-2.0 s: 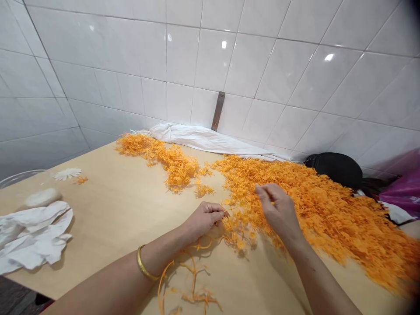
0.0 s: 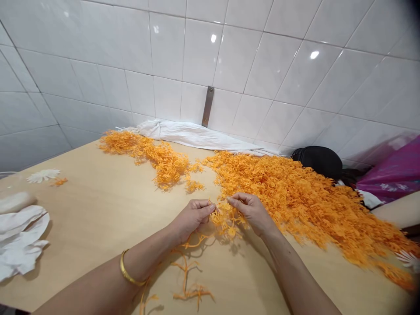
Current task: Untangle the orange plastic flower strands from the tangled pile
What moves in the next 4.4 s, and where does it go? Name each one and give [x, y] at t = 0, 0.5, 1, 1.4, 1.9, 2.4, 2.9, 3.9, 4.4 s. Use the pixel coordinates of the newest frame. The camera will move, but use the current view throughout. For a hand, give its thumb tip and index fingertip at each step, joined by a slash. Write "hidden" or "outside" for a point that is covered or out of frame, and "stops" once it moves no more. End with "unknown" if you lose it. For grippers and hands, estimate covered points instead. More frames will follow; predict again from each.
orange plastic flower strand: [199, 240] [197, 246] [193, 245] [192, 254] [193, 245] [187, 255] [191, 250] [186, 252] [173, 251]
left hand: [219, 206]/[212, 215] [222, 211]/[213, 221] [222, 211]/[221, 221] [222, 220]/[213, 232] [216, 207]/[212, 216] [216, 207]/[210, 217] [214, 200]/[209, 211] [214, 204]/[209, 208] [203, 192]/[200, 200]
right hand: [232, 197]/[232, 203] [280, 180]/[280, 192] [238, 195]/[238, 205] [268, 183]/[267, 193] [228, 204]/[231, 206] [261, 182]/[266, 197] [220, 206]/[223, 206] [212, 219]/[203, 201] [212, 225]/[205, 232]

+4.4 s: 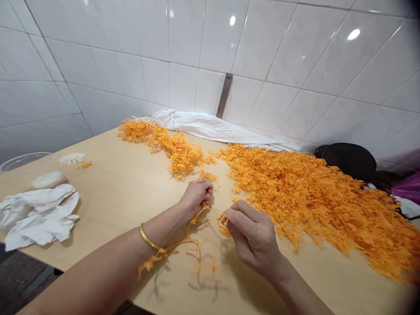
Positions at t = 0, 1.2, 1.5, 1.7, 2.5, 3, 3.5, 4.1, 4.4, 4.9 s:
orange plastic flower strand: [187, 238] [189, 231] [198, 230] [201, 230] [195, 232] [201, 243] [206, 247] [208, 239] [194, 226] [198, 241]
left hand: [218, 185]/[214, 192] [226, 195]/[221, 196] [229, 197]/[221, 199] [232, 200]/[224, 201] [224, 194]/[221, 199] [223, 189]/[220, 194] [224, 196]/[217, 202] [219, 195]/[218, 194] [221, 187]/[219, 192] [222, 186]/[216, 190]
right hand: [229, 217]/[222, 224] [266, 186]/[277, 181] [263, 185]/[261, 196] [228, 200]/[238, 207] [231, 199]/[235, 212] [267, 180]/[266, 188] [233, 201]/[234, 196] [232, 194]/[232, 199] [226, 197]/[228, 206] [262, 183]/[266, 188]

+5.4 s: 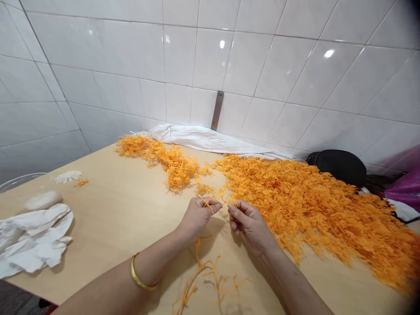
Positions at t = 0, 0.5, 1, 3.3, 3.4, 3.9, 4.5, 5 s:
orange plastic flower strand: [199, 262] [190, 267] [188, 273] hidden hidden hidden hidden hidden
orange plastic flower strand: hidden hidden hidden hidden hidden [190, 179] [189, 189] [202, 204]
left hand: [225, 203]/[222, 210] [231, 221]/[225, 225] [230, 222]/[227, 224] [252, 203]/[250, 207] [192, 166]/[193, 168] [169, 166]/[173, 168] [178, 153]/[178, 162] [170, 168]/[171, 158]
right hand: [230, 204]/[234, 213] [248, 199]/[245, 200] [235, 202]/[241, 209] [238, 207]/[232, 211] [235, 206]/[232, 210] [202, 180]/[199, 172] [199, 201]/[200, 210] [220, 216]/[228, 230]

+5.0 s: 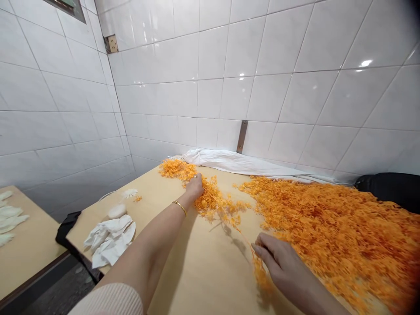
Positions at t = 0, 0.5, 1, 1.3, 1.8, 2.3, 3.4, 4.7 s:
orange plastic flower strand: [236, 227] [241, 247] [242, 252] [237, 242] [233, 241] [240, 232] [245, 231] [233, 219]
left hand: [201, 189]/[202, 180] [196, 183]/[192, 182] [220, 221]/[215, 224] [233, 253]/[233, 254] [232, 259]/[227, 276] [251, 249]/[253, 252] [267, 244]/[265, 246] [239, 214]/[242, 216]
right hand: [255, 241]/[265, 258] [271, 277]/[272, 290] [294, 261]/[285, 263] [291, 280]/[290, 287] [268, 271]/[271, 282] [260, 241]/[257, 243] [299, 220]/[301, 235] [264, 234]/[268, 241]

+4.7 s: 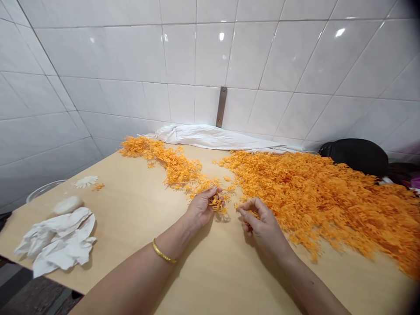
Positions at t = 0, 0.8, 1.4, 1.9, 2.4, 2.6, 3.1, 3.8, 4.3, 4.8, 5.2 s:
orange plastic flower strand: [211, 195] [210, 194] [221, 197] [215, 198] [221, 203] [223, 203] [220, 211] [212, 193] [225, 192] [223, 193] [224, 197]
left hand: [218, 189]/[220, 190] [214, 188]/[214, 188] [230, 195]/[229, 195] [218, 186]/[214, 190] [234, 197]/[233, 199] [236, 200]/[234, 201] [222, 190]/[218, 194] [235, 214]/[234, 215] [226, 192]/[226, 195] [234, 200]/[234, 199] [236, 205]/[231, 208]
right hand: [240, 206]/[245, 211] [225, 229]/[241, 244] [235, 206]/[237, 213] [224, 221]/[237, 234] [227, 212]/[226, 206] [231, 208]/[230, 211] [217, 236]/[223, 245] [222, 203]/[221, 198] [227, 201]/[234, 205] [233, 194]/[236, 204] [236, 192]/[236, 200]

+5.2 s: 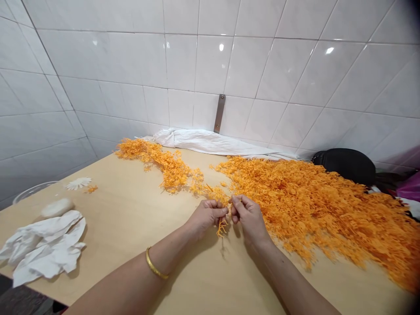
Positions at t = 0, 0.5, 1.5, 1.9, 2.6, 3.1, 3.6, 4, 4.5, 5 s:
orange plastic flower strand: [220, 203] [215, 201] [216, 203] [216, 203] [214, 197] [214, 198] [215, 200] [214, 201] [205, 198] [200, 196]
left hand: [232, 210]/[227, 214] [233, 213]/[227, 216] [234, 219]/[231, 226] [234, 222]/[232, 228] [220, 196]/[225, 200] [219, 197]/[221, 198] [218, 196]/[218, 199] [212, 196]/[211, 197] [207, 188]/[207, 190] [211, 191]/[213, 188]
right hand: [232, 198]/[232, 206] [275, 182]/[274, 190] unknown

